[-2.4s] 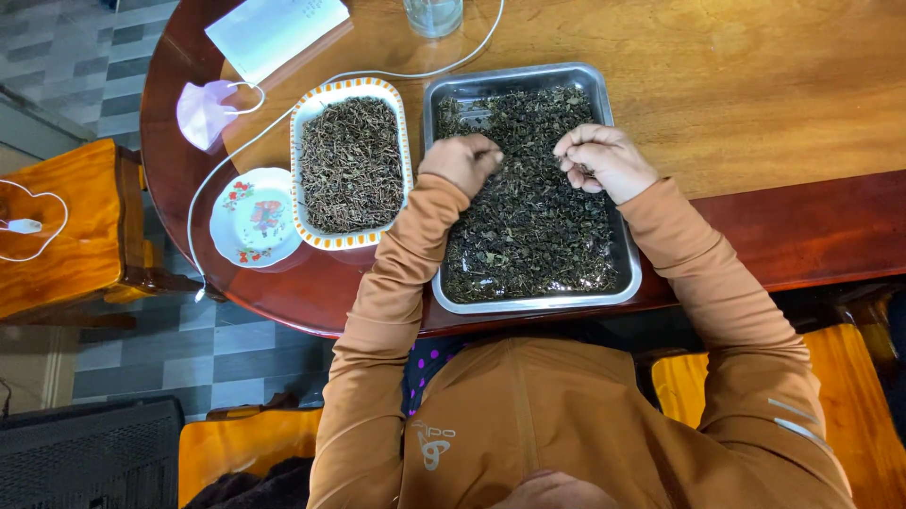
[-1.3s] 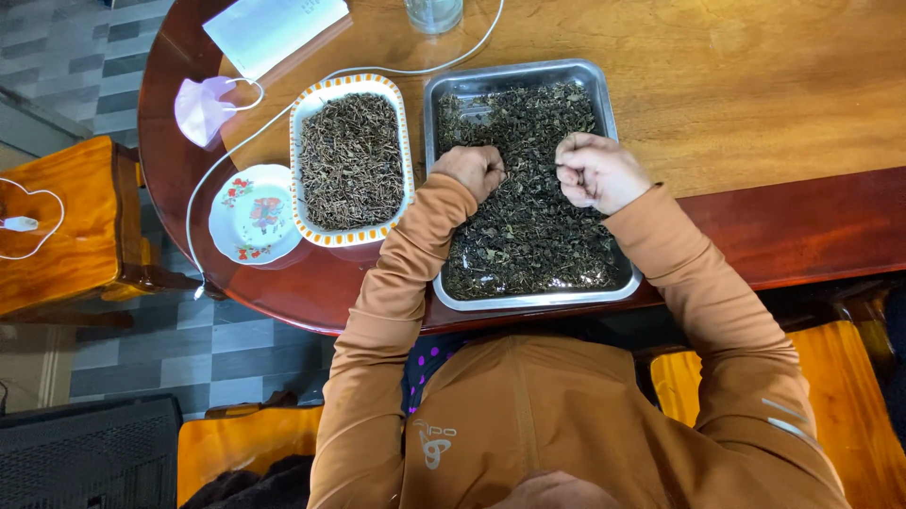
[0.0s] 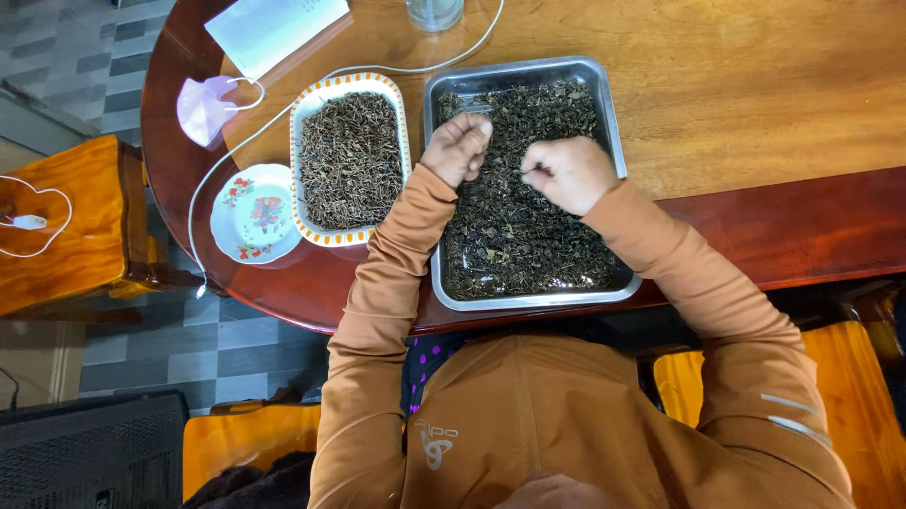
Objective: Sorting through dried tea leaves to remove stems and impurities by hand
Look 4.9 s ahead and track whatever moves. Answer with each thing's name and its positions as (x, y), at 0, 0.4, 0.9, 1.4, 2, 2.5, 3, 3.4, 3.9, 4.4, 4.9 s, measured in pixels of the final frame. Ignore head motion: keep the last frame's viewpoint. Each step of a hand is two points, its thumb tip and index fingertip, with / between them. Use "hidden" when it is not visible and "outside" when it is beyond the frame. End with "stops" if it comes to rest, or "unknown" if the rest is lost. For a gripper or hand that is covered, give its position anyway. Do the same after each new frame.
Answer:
left hand: (488, 127)/(490, 128) (478, 126)/(475, 115) (519, 242)/(525, 233) (489, 175)/(490, 174) (494, 169)/(499, 167) (499, 184)/(498, 182) (485, 167)/(483, 167) (496, 214)/(500, 209) (496, 204)/(494, 203) (489, 185)/(485, 182) (507, 200)/(507, 191)
right hand: (526, 173)/(525, 169) (507, 173)/(509, 168) (545, 247)/(539, 249) (525, 186)/(525, 187) (532, 154)/(531, 149) (565, 199)/(570, 196) (546, 175)/(549, 166) (563, 173)/(567, 173) (537, 243)/(544, 232) (527, 192)/(527, 182) (529, 191)/(535, 190)

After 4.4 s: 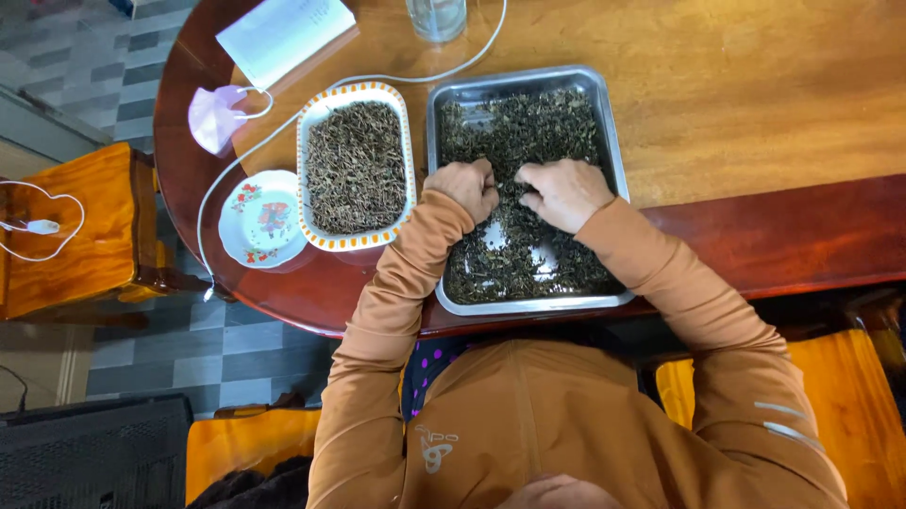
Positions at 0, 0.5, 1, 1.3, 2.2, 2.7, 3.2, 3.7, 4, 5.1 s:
left hand: (491, 189)/(486, 186) (508, 204)/(509, 195) (508, 204)/(506, 197) (507, 202)/(511, 195) (501, 160)/(497, 152) (501, 172)/(505, 153) (516, 162)/(517, 154) (500, 159)/(500, 157) (524, 179)/(527, 172) (515, 152)/(516, 153)
right hand: (528, 196)/(528, 186) (529, 195)/(536, 194) (527, 195)/(535, 196) (542, 167)/(543, 160) (544, 164)/(545, 160) (547, 133)/(545, 126) (539, 156)/(537, 142) (534, 162)/(535, 157) (560, 150)/(562, 147) (544, 156)/(546, 154)

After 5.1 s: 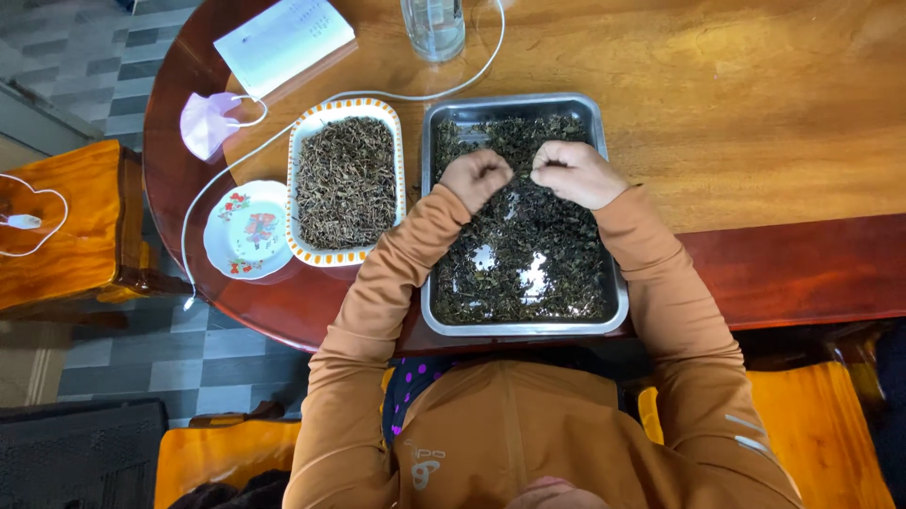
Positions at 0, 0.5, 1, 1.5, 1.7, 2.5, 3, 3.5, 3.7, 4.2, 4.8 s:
left hand: (507, 174)/(509, 175) (483, 159)/(483, 149) (489, 217)/(493, 209) (493, 192)/(496, 184) (492, 187)/(495, 180) (495, 218)/(494, 218) (492, 213)/(490, 214) (486, 176)/(488, 177) (483, 171)/(485, 170) (478, 171)/(472, 165) (449, 146)/(450, 131)
right hand: (536, 180)/(538, 178) (524, 205)/(524, 200) (534, 186)/(528, 182) (528, 199)/(525, 195) (521, 203)/(525, 205) (569, 169)/(566, 177) (565, 207)/(562, 201) (564, 198)/(562, 190) (553, 216)/(551, 207) (538, 192)/(531, 185) (512, 139)/(510, 134)

